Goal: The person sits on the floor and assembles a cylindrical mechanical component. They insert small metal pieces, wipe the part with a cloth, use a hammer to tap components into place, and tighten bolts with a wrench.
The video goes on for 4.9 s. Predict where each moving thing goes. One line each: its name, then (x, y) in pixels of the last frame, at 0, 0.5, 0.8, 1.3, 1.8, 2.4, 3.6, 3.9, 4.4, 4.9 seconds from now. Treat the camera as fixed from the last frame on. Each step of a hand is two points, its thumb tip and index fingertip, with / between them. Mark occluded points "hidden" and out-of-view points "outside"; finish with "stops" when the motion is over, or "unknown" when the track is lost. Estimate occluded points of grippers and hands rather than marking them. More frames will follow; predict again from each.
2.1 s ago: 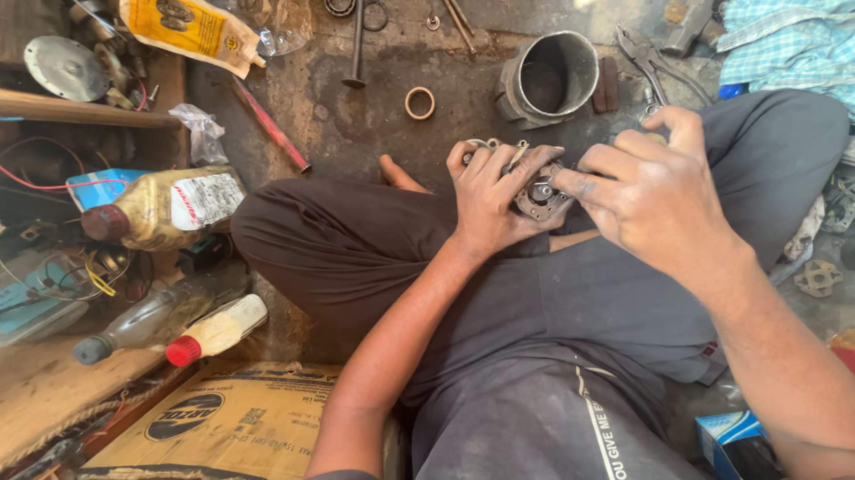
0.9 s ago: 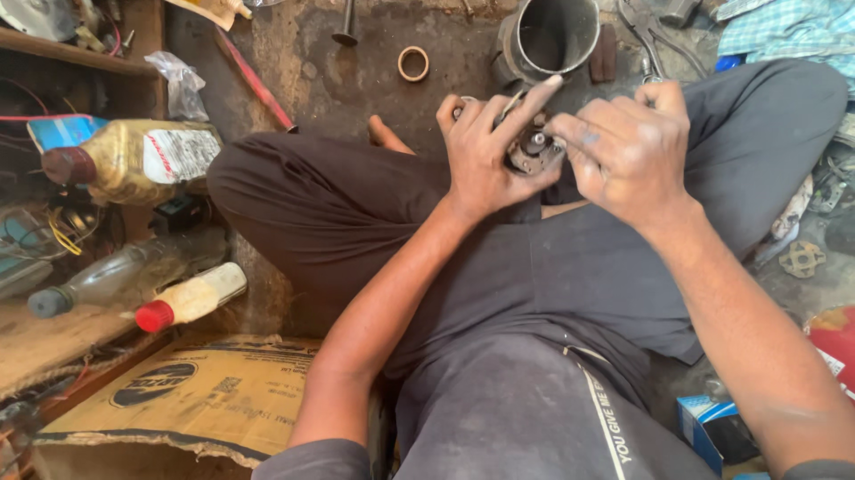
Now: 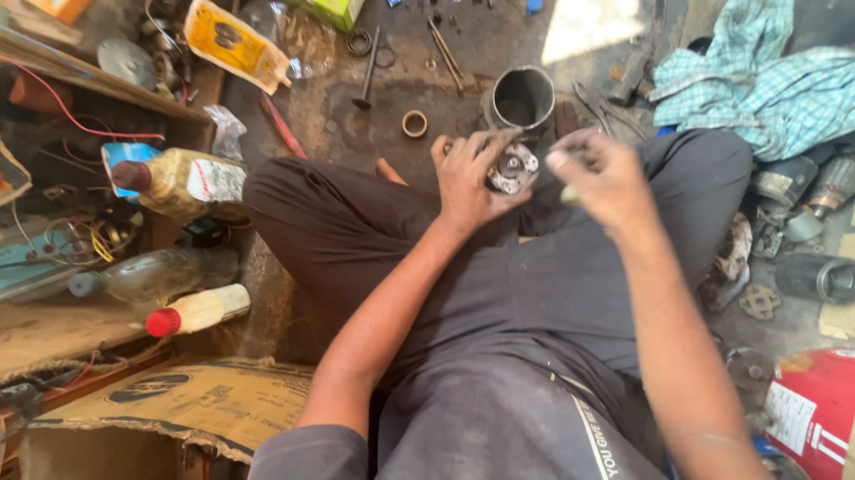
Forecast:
starter motor assembly with brush plate: (512, 168) (511, 170) (505, 168) (512, 161) (530, 162) (529, 166) (513, 162) (493, 156) (501, 163) (495, 166)
small screwdriver with pale handle: (570, 193) (538, 201) (534, 207) (542, 217) (530, 241) (537, 240) hidden hidden hidden hidden
left hand: (530, 189)/(516, 129) (525, 198)/(514, 127) (510, 194)/(515, 124) (516, 197)/(520, 125) (528, 194)/(530, 126) (530, 193)/(529, 129) (520, 187)/(503, 134) (462, 156)/(441, 99) (477, 138)/(477, 125) (449, 113)/(463, 126)
right hand: (552, 157)/(556, 148) (529, 157)/(527, 149) (526, 155)/(524, 151) (546, 162)/(553, 155) (536, 185)/(531, 174) (535, 183)/(531, 174) (537, 178)/(537, 129) (504, 188)/(503, 141) (504, 183)/(510, 142) (467, 198)/(487, 136)

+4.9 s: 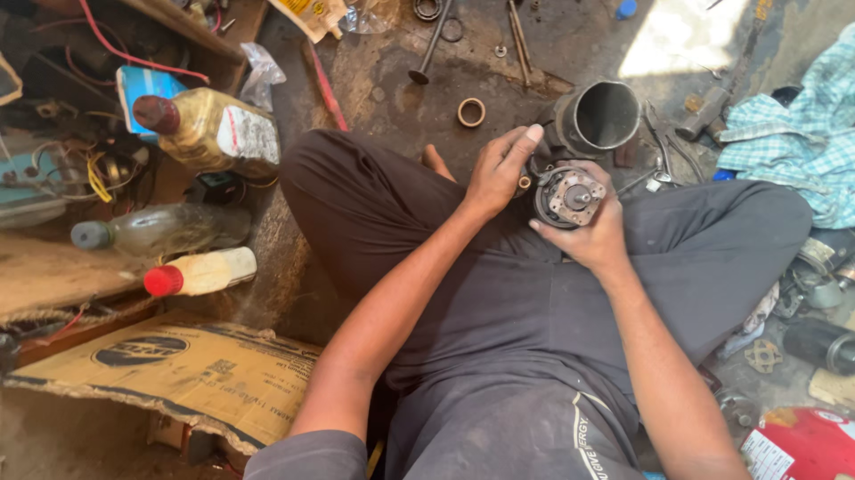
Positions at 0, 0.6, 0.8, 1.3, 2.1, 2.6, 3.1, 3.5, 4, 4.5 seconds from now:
left hand: (533, 131)/(536, 143) (532, 127)/(536, 142) (536, 124)/(531, 147) (529, 114)/(533, 138) (565, 189)/(561, 145) (546, 154)/(547, 151) (490, 129)/(516, 144) (502, 132)/(526, 165) (508, 128)/(526, 162) (521, 128)/(531, 147)
right hand: (530, 224)/(568, 164) (526, 207)/(577, 169) (523, 212)/(583, 164) (529, 219)/(578, 163) (612, 193)/(594, 160) (582, 213)/(605, 163) (744, 162)/(772, 141) (592, 208)/(605, 155) (557, 220)/(576, 156) (577, 216)/(591, 153)

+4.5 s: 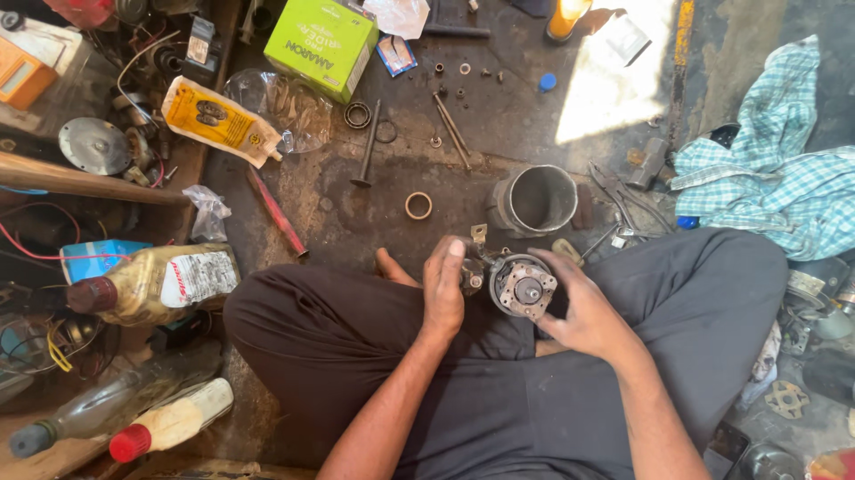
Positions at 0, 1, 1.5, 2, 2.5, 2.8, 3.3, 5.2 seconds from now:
starter motor assembly with brush plate: (522, 287) (515, 293) (516, 299) (511, 288) (518, 289) (522, 288) (518, 281) (549, 423)
light blue checked cloth: (771, 173) (771, 173) (771, 173) (771, 173) (783, 166) outside outside hidden
grey metal motor end cap: hidden hidden hidden hidden (731, 153) (731, 153) (728, 133) (720, 282)
left hand: (456, 245)/(474, 254) (442, 237)/(465, 238) (441, 234)/(468, 244) (440, 226)/(465, 232) (441, 228)/(464, 231) (444, 228)/(468, 232) (431, 224)/(459, 230) (678, 187)/(745, 159)
right hand: (534, 317)/(535, 251) (605, 247)/(610, 230) (589, 246)/(598, 226) (582, 237)/(594, 220) (779, 180)/(844, 157) outside (693, 141)/(732, 104) unknown

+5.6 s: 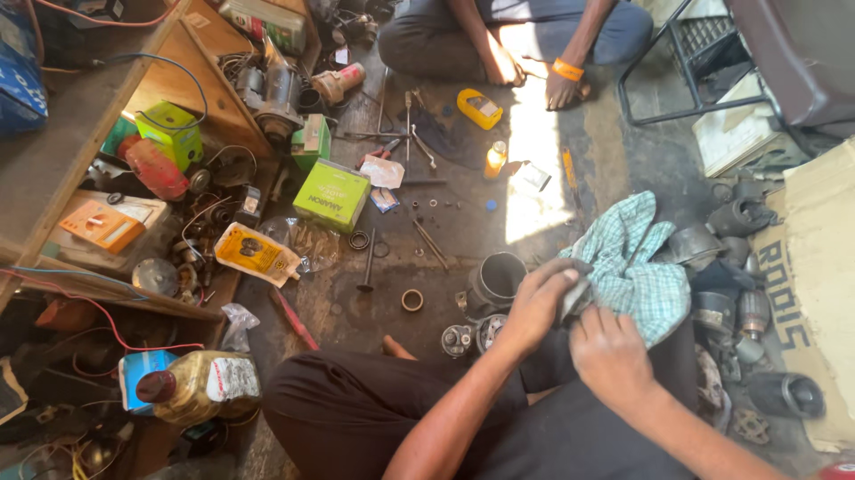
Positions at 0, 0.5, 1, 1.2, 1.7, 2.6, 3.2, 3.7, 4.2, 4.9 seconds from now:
light blue checked cloth: (631, 267) (628, 274) (608, 283) (603, 278) (633, 307) (596, 305) (590, 324) (600, 299) (590, 296) (600, 312)
grey metal motor end cap: (569, 289) (585, 306) (578, 312) (579, 310) (534, 282) (568, 305) (562, 298) (568, 313) (565, 296) (554, 292)
left hand: (568, 271)/(586, 267) (578, 293)/(600, 288) (576, 294)/(595, 282) (580, 296)/(598, 286) (505, 255)/(548, 247) (554, 282)/(595, 289) (533, 274)/(577, 271) (548, 285)/(587, 281) (536, 285)/(576, 270) (533, 275)/(554, 262)
right hand: (579, 335)/(584, 330) (570, 360)/(575, 348) (571, 352)/(571, 339) (580, 351)/(579, 337) (696, 336)/(655, 300) (571, 373)/(584, 369) (578, 371)/(565, 351) (575, 366)/(589, 360) (554, 374)/(547, 358) (621, 328)/(636, 325)

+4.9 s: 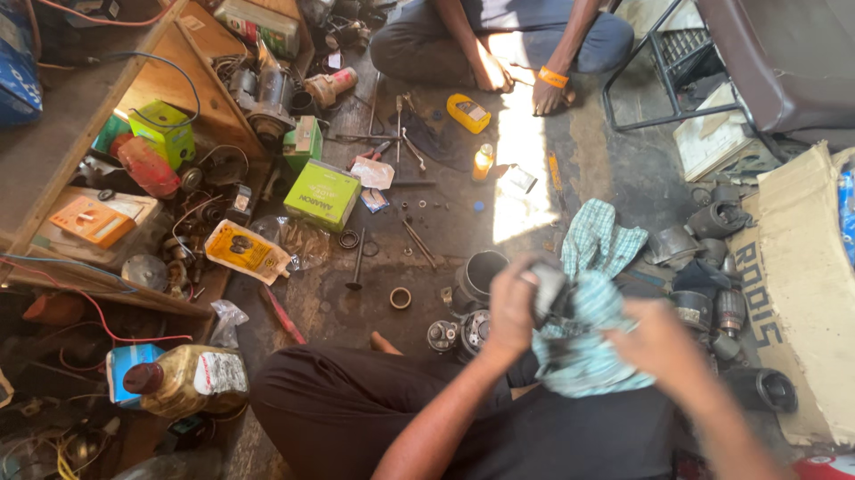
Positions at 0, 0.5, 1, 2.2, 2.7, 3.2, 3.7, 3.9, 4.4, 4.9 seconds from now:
starter motor assembly with brush plate: (477, 331) (477, 331) (477, 331) (476, 343) (474, 346) (471, 347) (474, 350) (475, 350) (481, 345) (485, 343)
light blue checked cloth: (592, 313) (625, 269) (662, 219) stops
grey metal motor end cap: (545, 289) (481, 259) (568, 320) (494, 333) (482, 336) (479, 336) (479, 340) (478, 339) (492, 334) (527, 342)
left hand: (525, 274)/(545, 261) (498, 269)/(475, 217) (500, 319)/(485, 277) (448, 307)/(453, 308) (448, 307)/(453, 308) (447, 307)/(451, 307) (454, 309)/(458, 309) (453, 309)/(453, 304) (451, 313)/(449, 300) (474, 342)/(473, 316)

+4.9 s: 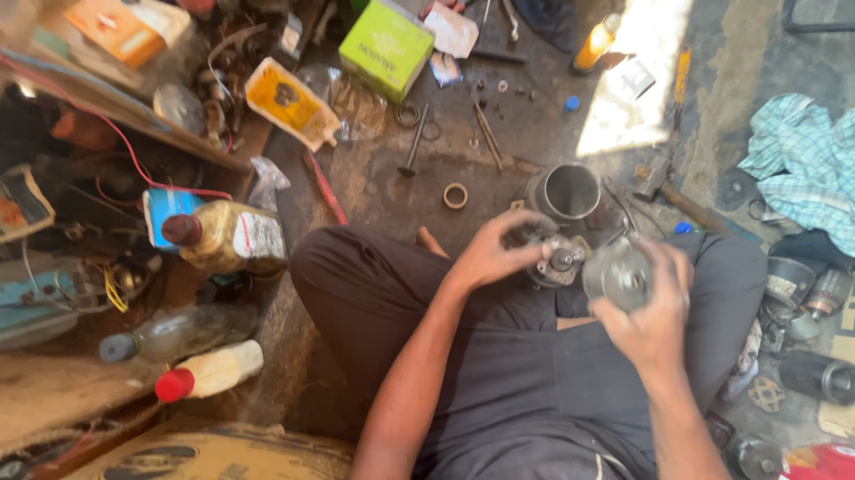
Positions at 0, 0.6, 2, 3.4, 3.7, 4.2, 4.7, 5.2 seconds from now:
starter motor assembly with brush plate: (557, 261) (561, 247) (551, 256) (549, 262) (537, 262) stops
grey metal motor end cap: (619, 276) (638, 380) (638, 380) (606, 289) (576, 261) (569, 262) (568, 262) (563, 259)
left hand: (542, 257)/(547, 229) (531, 240)/(540, 207) (511, 219)/(529, 214) (507, 222)/(515, 203) (508, 221)/(517, 202) (510, 222)/(518, 204) (514, 222)/(522, 205) (516, 225)/(531, 219)
right hand: (597, 306)/(634, 246) (604, 349)/(636, 284) (542, 279)/(574, 234) (585, 316)/(622, 253) (558, 289)/(585, 224) (550, 291)/(571, 225) (550, 291)/(571, 225) (540, 281)/(572, 224)

